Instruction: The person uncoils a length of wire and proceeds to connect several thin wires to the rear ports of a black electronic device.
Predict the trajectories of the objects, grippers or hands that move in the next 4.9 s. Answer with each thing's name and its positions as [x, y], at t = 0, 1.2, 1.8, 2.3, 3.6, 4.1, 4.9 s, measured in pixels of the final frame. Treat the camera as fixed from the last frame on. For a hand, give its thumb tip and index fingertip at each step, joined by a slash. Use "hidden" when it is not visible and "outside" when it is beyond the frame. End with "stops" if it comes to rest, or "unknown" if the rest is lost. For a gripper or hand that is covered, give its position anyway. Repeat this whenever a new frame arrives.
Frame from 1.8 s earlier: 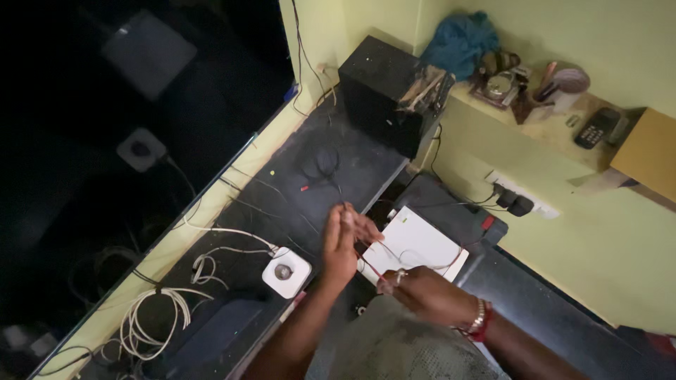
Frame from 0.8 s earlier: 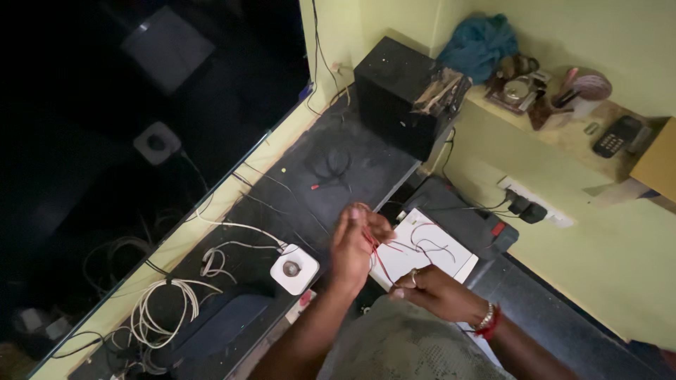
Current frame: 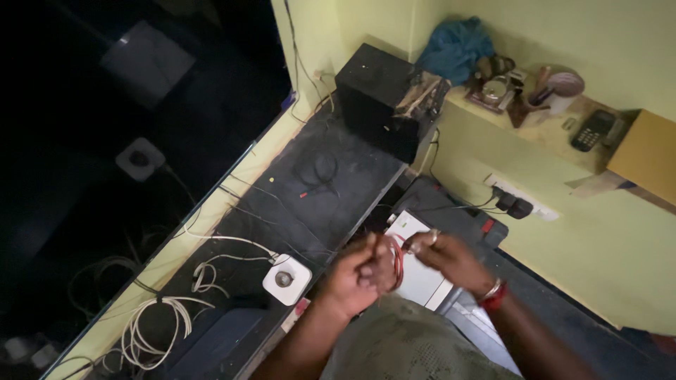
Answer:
red and black wire coil: [395, 264] [358, 240] [414, 265] [391, 242] [387, 252] [365, 253] [399, 270]
left hand: [367, 235]/[377, 253] [334, 221]/[349, 224] [408, 263]/[417, 270] [367, 222]/[377, 235] [370, 236]/[379, 249] [362, 228]/[372, 235] [386, 247]/[387, 271]
right hand: [414, 247]/[406, 251] [393, 275]/[381, 275] [441, 270]/[439, 266] [419, 262]/[412, 275] [397, 262]/[395, 276] [372, 293]/[378, 299] [412, 239]/[410, 243]

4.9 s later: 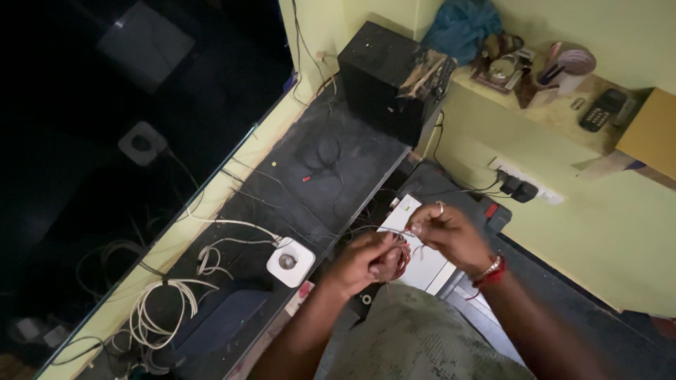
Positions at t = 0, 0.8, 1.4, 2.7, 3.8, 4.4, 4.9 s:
red and black wire coil: [400, 256] [378, 220] [374, 234] [388, 238] [418, 246] [432, 272] [434, 276]
left hand: [387, 233]/[388, 258] [346, 197]/[356, 218] [367, 213]/[379, 211] [380, 231]/[383, 222] [408, 257]/[403, 222] [434, 275]/[439, 265] [427, 274]/[442, 268]
right hand: [414, 225]/[411, 229] [389, 245]/[386, 255] [392, 266]/[391, 260] [391, 259]/[403, 241] [435, 258]/[439, 251] [447, 280]/[446, 268] [453, 271]/[450, 265]

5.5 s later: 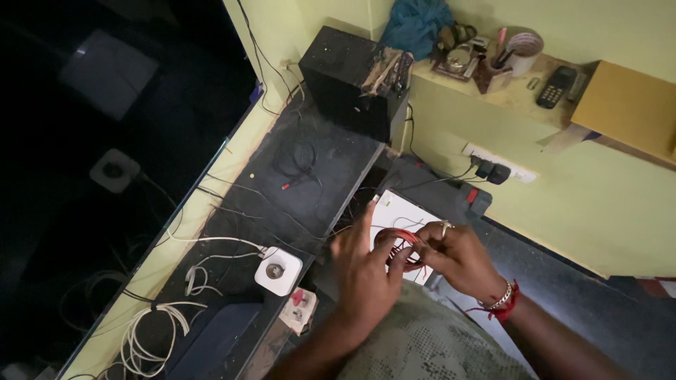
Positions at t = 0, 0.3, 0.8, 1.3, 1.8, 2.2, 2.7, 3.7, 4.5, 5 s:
red and black wire coil: [400, 249] [403, 249] [399, 266] [394, 279] [396, 284] [405, 282] [403, 283] [401, 255] [392, 246] [395, 254]
left hand: [405, 250]/[394, 234] [406, 253]/[401, 245] [389, 255]/[387, 251] [393, 259]/[382, 246] [392, 265]/[386, 260] [400, 276]/[399, 266] [399, 275]/[395, 267] [383, 244]/[387, 244] [382, 238]/[381, 239] [386, 248]/[382, 243]
right hand: [421, 249]/[416, 248] [423, 247]/[420, 250] [409, 267]/[414, 260] [411, 274]/[406, 267] [410, 283]/[408, 275] [410, 287]/[411, 276] [419, 280]/[415, 270] [421, 275]/[399, 234] [395, 238]/[396, 226] [410, 249]/[409, 246]

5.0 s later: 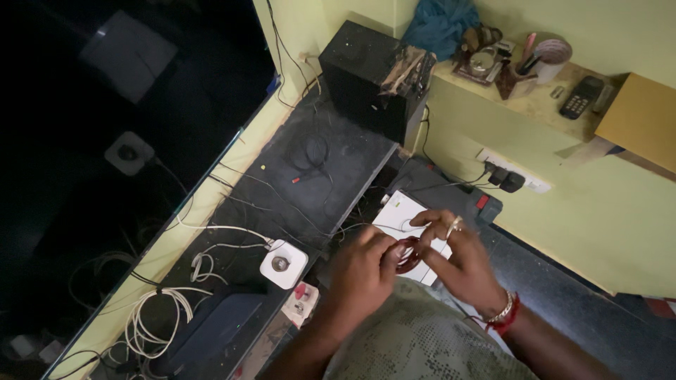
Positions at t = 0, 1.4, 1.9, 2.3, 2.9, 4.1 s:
red and black wire coil: [407, 254] [402, 262] [399, 256] [390, 244] [397, 245] [407, 270]
left hand: [398, 247]/[394, 242] [386, 240]/[392, 252] [385, 237]/[394, 246] [374, 232]/[383, 234] [384, 234]/[386, 237] [399, 256]/[397, 256]
right hand: [422, 250]/[422, 247] [414, 246]/[408, 241] [406, 245]/[396, 240] [396, 253]/[402, 234] [400, 248]/[396, 246] [410, 251]/[414, 244]

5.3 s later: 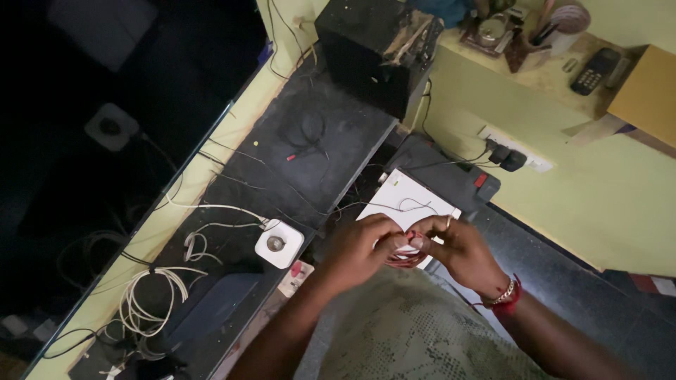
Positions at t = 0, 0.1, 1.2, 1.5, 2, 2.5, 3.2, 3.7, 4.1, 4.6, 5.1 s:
red and black wire coil: [407, 250] [407, 248] [439, 233] [447, 222] [595, 129] [649, 94] hidden hidden hidden hidden hidden
thin black wire: [408, 207] [408, 207] [408, 207] [408, 207] [408, 207] [408, 207] [408, 207] [408, 207] [408, 207] [390, 205] [398, 213]
left hand: [402, 241]/[398, 237] [402, 239]/[401, 236] [422, 216]/[426, 217] [441, 226]/[438, 209] [446, 212]/[443, 205] [466, 195]/[462, 191] [371, 215]/[364, 207] [353, 249]/[349, 246] [346, 261]/[345, 256] [348, 256]/[348, 250] [355, 258]/[355, 254]
right hand: [416, 243]/[412, 239] [418, 240]/[413, 235] [459, 224]/[451, 220] [467, 215]/[461, 211] [612, 145]/[609, 141] [672, 103]/[666, 105] [433, 227]/[436, 218] [399, 232]/[405, 224] [395, 218]/[397, 210] [411, 224]/[405, 211] [412, 222]/[410, 217]

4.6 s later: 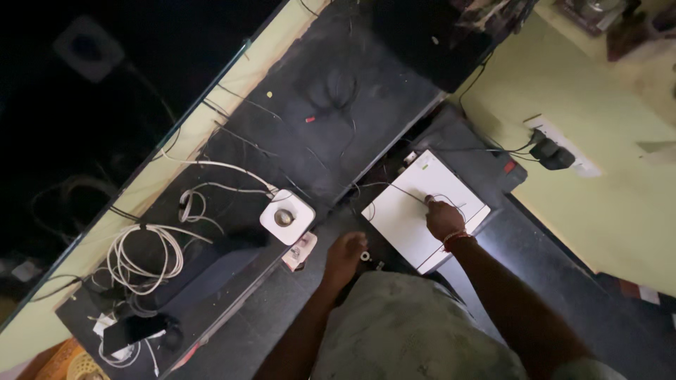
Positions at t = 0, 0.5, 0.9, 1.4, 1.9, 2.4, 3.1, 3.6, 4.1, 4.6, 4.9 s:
thin black wire: [428, 202] [437, 214] [448, 232] [459, 249] [420, 239] [427, 243] [432, 253] [428, 246] [414, 242] [420, 235] [418, 239]
left hand: [364, 242]/[363, 234] [372, 247]/[371, 241] [388, 244]/[377, 226] [389, 193]/[388, 189] [417, 246]/[418, 240] [391, 223]/[396, 222] [381, 232]/[384, 232] [377, 219]/[381, 220] [373, 205]/[376, 206] [378, 195]/[384, 188] [404, 218]/[412, 203]
right hand: [433, 212]/[428, 197] [435, 210]/[432, 204] [446, 222]/[442, 219] [462, 243]/[454, 246] [429, 220]/[412, 227] [418, 231]/[410, 234] [456, 226]/[448, 228] [459, 218]/[459, 206] [425, 235]/[422, 238] [459, 219]/[444, 224] [437, 213]/[428, 213]

